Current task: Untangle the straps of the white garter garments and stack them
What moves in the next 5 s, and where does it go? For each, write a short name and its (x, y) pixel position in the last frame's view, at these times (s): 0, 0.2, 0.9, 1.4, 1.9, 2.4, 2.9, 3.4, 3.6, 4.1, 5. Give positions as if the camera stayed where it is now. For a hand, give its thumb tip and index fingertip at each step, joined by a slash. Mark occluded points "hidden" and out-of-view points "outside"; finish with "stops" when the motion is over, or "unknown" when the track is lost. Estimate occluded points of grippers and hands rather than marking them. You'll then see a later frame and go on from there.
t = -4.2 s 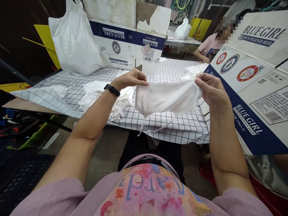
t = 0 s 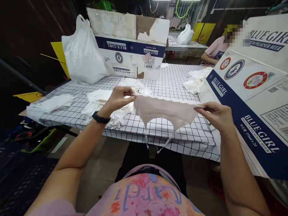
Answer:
white garter belt with straps: (164, 109) (164, 107) (166, 104) (184, 87) (183, 131) (159, 117) (159, 116) (158, 116) (158, 116) (158, 116) (161, 115)
left hand: (137, 98)/(135, 97) (137, 95)/(134, 94) (137, 90)/(132, 85) (140, 70)/(133, 70) (133, 102)/(125, 101) (140, 108)/(142, 105) (165, 116)/(171, 115) (178, 127)/(183, 120) (179, 128)/(184, 121) (179, 129)/(183, 120) (173, 114)/(175, 114)
right hand: (195, 108)/(197, 107) (194, 105)/(197, 101) (202, 96)/(205, 92) (235, 72)/(238, 73) (219, 115)/(221, 115) (178, 111)/(179, 112) (183, 118)/(183, 118) (173, 138)/(172, 143) (174, 141)/(172, 146) (186, 170)/(184, 180) (184, 153)/(181, 151)

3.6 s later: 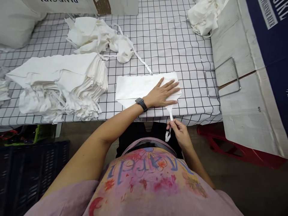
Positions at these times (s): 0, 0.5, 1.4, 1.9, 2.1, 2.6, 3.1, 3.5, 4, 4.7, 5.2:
left hand: (177, 102)/(184, 90) (177, 103)/(183, 89) (170, 85)/(172, 83) (153, 107)/(155, 109) (152, 102)/(155, 101) (159, 95)/(159, 96) (159, 93)/(160, 95) (160, 93)/(159, 95) (161, 92)/(158, 97) stops
right hand: (170, 121)/(168, 125) (184, 152)/(181, 158) (183, 138)/(180, 134) (176, 123)/(172, 121) (171, 118)/(169, 118) (168, 103)/(167, 107) (162, 98)/(163, 99) (162, 93)/(163, 95) (161, 93)/(162, 94) (162, 95)/(162, 95) (163, 93)/(163, 94)

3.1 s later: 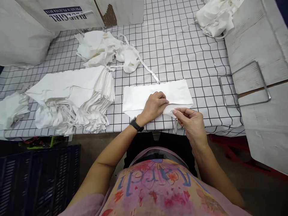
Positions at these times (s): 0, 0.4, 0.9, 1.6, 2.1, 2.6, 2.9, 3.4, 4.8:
white garter belt with straps: (158, 96) (158, 96) (157, 96) (156, 97) (156, 97) (155, 98) (156, 99) (157, 102) (154, 110)
left hand: (168, 103)/(169, 104) (169, 103)/(168, 105) (170, 102)/(167, 108) (168, 103)/(166, 110) (169, 103)/(166, 110) (167, 102)/(166, 108) (169, 106)/(168, 107) (130, 114)/(133, 113) (141, 122)/(140, 119)
right hand: (172, 110)/(173, 111) (172, 105)/(172, 106) (170, 104)/(172, 105) (171, 105)/(171, 105) (172, 103)/(172, 104) (173, 106)/(176, 107) (179, 127)/(182, 122) (149, 139)/(147, 133) (163, 163)/(157, 149)

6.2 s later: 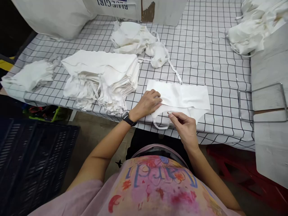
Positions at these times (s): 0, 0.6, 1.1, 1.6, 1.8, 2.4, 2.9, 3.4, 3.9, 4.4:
left hand: (161, 103)/(161, 102) (163, 101)/(163, 102) (163, 103)/(163, 104) (164, 102)/(163, 105) (164, 102)/(163, 106) (164, 103)/(164, 107) (161, 102)/(162, 105) (142, 99)/(150, 99) (148, 89)/(151, 85) (151, 84)/(152, 77)
right hand: (169, 115)/(167, 113) (166, 106)/(166, 107) (165, 106)/(165, 109) (168, 103)/(169, 107) (168, 103)/(169, 106) (165, 105)/(168, 109) (163, 109)/(164, 115) (202, 95)/(206, 94) (205, 91)/(208, 92) (205, 88)/(209, 88)

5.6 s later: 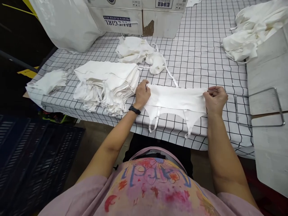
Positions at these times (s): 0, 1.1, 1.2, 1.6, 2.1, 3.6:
right hand: (205, 94)/(209, 90) (202, 94)/(203, 91) (194, 100)/(197, 95) (192, 104)/(190, 101) (179, 115)/(177, 103) unknown

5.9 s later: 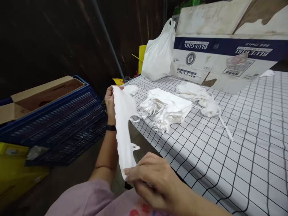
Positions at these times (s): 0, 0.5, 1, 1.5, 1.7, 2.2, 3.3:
white garter belt with straps: (124, 126) (165, 100) (170, 101) (171, 100) (171, 101) (170, 98) (177, 100)
left hand: (118, 87)/(118, 87) (148, 79)/(148, 79) (157, 87)/(157, 86) (158, 87)/(158, 86) (159, 88)/(158, 87) (161, 91)/(161, 91) (171, 107)/(173, 99)
right hand: (137, 178)/(126, 181) (183, 103)/(184, 103) (192, 100)/(191, 101) (191, 101)/(190, 101) (191, 101)/(190, 101) (184, 103)/(180, 99) (201, 108)/(196, 105)

